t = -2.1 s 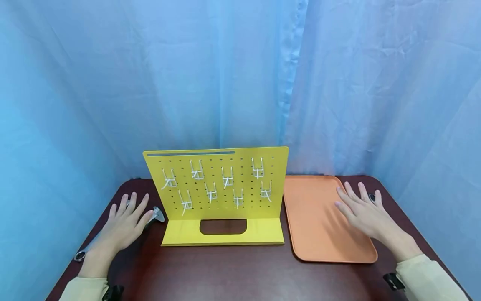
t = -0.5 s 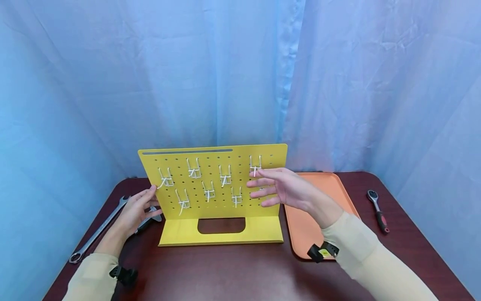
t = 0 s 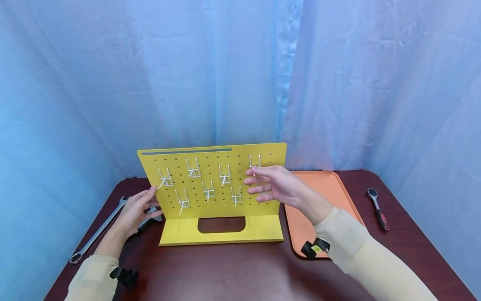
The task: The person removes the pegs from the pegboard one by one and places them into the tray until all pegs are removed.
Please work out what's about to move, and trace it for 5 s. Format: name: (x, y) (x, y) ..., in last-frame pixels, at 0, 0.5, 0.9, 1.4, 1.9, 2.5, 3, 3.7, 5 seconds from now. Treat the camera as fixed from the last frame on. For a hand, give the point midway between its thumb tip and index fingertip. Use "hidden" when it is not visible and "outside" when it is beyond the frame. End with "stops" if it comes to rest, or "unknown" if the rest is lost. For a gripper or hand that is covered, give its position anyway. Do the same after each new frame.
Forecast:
white metal peg hook: (256, 167) (255, 166) (255, 165) (256, 166) (266, 168) (310, 155) (307, 162) (296, 173) (294, 181)
right hand: (252, 172) (251, 172) (251, 172) (252, 174) (265, 179) (303, 166) (304, 168) (294, 181) (291, 183)

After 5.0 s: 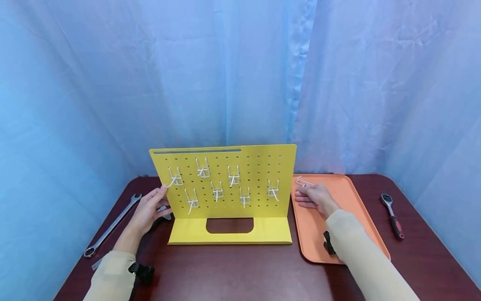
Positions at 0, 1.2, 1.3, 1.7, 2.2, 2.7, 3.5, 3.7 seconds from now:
right hand: (301, 186) (302, 187) (303, 186) (311, 176) (298, 177) (254, 181) (232, 181) (231, 180)

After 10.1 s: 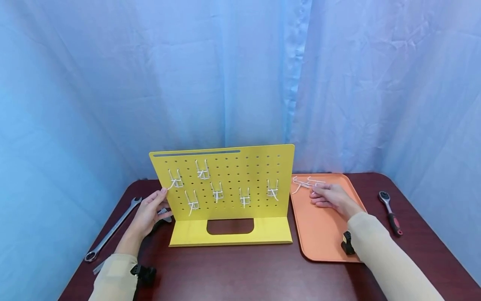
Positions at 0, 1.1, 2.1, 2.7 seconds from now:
right hand: (315, 188) (321, 189) (315, 178) (291, 177)

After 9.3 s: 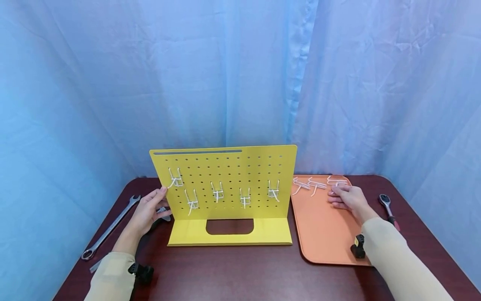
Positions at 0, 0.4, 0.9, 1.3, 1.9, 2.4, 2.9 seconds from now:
right hand: (333, 186) (335, 186) (335, 185) (337, 185) (336, 185) (336, 169) (286, 167)

